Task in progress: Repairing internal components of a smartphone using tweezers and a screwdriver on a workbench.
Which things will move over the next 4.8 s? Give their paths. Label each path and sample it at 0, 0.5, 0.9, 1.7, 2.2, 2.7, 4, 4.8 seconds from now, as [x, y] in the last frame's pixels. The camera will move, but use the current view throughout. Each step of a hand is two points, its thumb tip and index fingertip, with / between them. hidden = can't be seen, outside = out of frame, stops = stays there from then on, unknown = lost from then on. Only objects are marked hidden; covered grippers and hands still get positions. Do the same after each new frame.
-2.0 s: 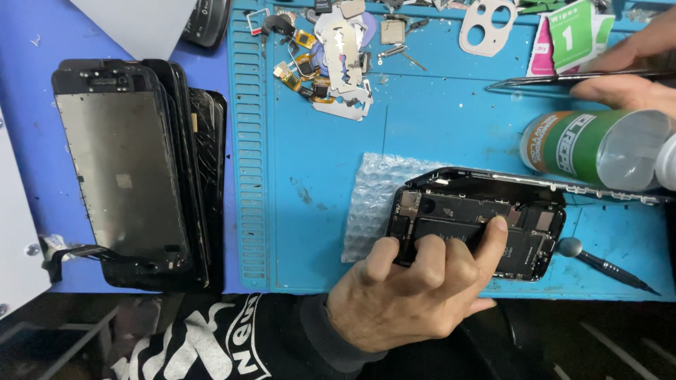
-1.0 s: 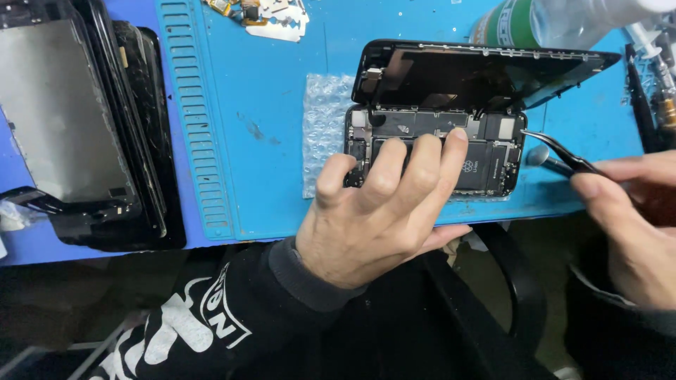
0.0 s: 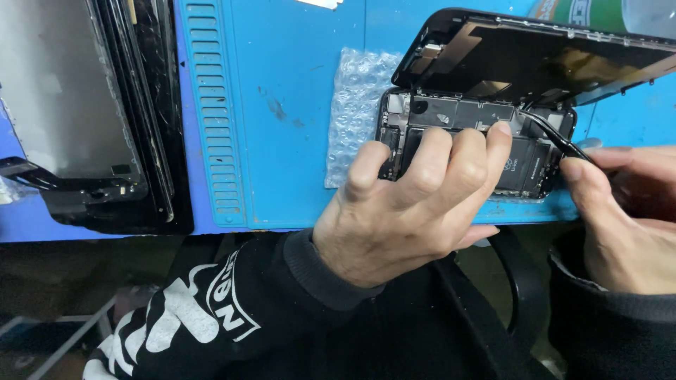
black curved tweezers: [577, 154] [577, 154] [578, 153] [576, 154] [581, 155] [582, 156] [573, 156] [650, 181]
right hand: [577, 174]/[594, 164] [576, 173]/[592, 164] [578, 170]/[597, 159] [578, 176]/[594, 170] [579, 175]/[599, 162] [582, 178]/[601, 165] [577, 179]/[600, 174] [643, 202]/[653, 195]

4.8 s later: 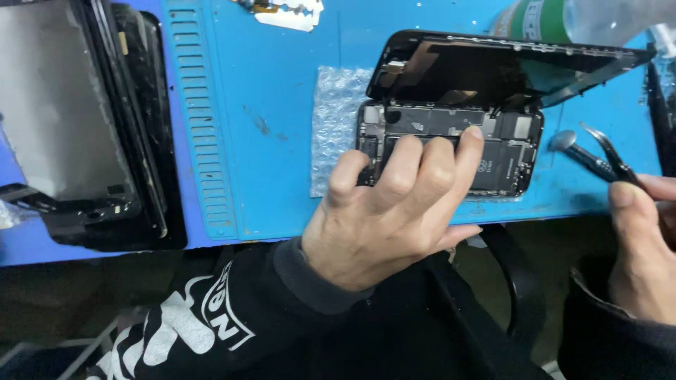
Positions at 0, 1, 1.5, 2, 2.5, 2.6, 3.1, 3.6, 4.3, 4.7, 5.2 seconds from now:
black curved tweezers: [625, 174] outside [657, 142] [651, 141] [648, 140] [648, 140] [673, 153] [651, 150] [642, 154] stops
right hand: [621, 195]/[629, 187] outside [675, 151]/[669, 152] [673, 151]/[666, 152] [673, 150]/[663, 150] [673, 152]/[662, 151] outside/[668, 171] [663, 166]/[660, 158] [653, 168]/[650, 166] [652, 169]/[648, 164] [649, 173]/[646, 165]

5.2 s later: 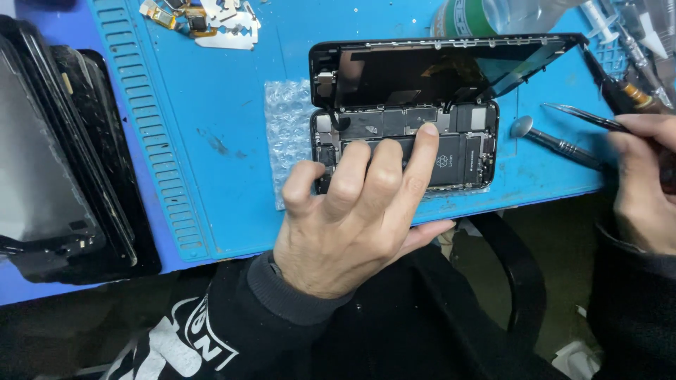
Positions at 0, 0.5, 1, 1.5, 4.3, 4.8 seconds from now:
black curved tweezers: [613, 125] [491, 151] [453, 149] [453, 150] [506, 105] [506, 105]
precision screwdriver with silver cap: [566, 149] [566, 149] hidden hidden hidden [562, 106]
left hand: [448, 224]/[422, 141] [442, 225]/[414, 141] [432, 221]/[404, 145] [435, 223]/[404, 145] [435, 228]/[405, 146] [423, 223]/[399, 144]
right hand: [626, 145]/[622, 137] [533, 160]/[544, 148] [514, 157]/[523, 148] [515, 163]/[523, 155] unknown

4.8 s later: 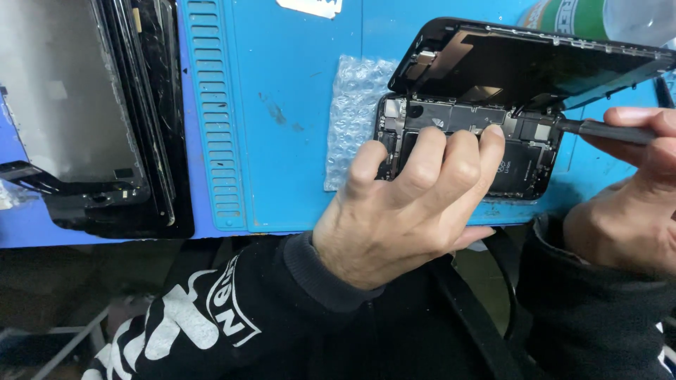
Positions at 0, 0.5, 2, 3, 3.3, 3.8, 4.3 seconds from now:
precision screwdriver with silver cap: [613, 131] [608, 130] [594, 131] [601, 123] [601, 122] [597, 120] [593, 121]
left hand: [471, 224]/[477, 139] [472, 225]/[475, 138] [467, 227]/[472, 142] [475, 230]/[467, 142] [473, 229]/[467, 140] stops
right hand: [632, 151]/[640, 135] [635, 159]/[625, 143] [639, 145]/[618, 132] [647, 128]/[625, 117] [656, 133]/[630, 114] [658, 142]/[638, 116] [645, 146]/[632, 126]

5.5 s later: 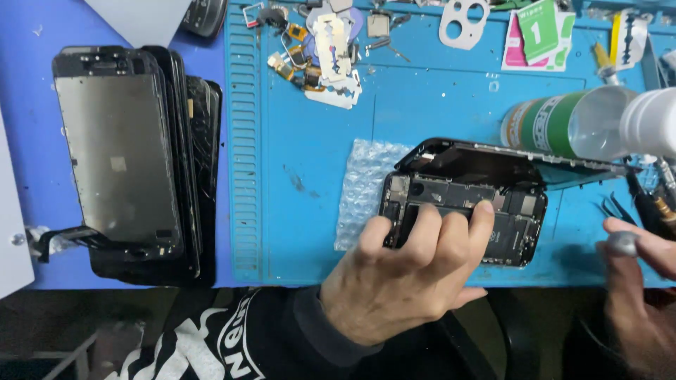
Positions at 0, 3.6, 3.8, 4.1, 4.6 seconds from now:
black curved tweezers: [623, 215] hidden [598, 60] [569, 66] [548, 70]
precision screwdriver with silver cap: [621, 248] [595, 254] stops

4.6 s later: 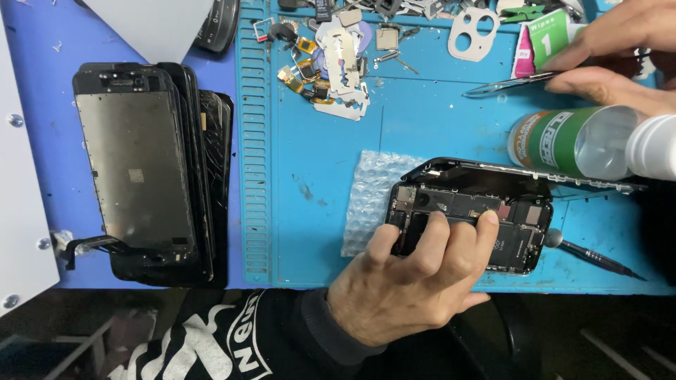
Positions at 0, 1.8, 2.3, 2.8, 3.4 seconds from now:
black curved tweezers: [555, 75] hidden [539, 239] stops
left hand: [483, 286]/[488, 216] [475, 287]/[469, 221] [472, 285]/[462, 220] [473, 287]/[460, 220] [468, 286]/[462, 221]

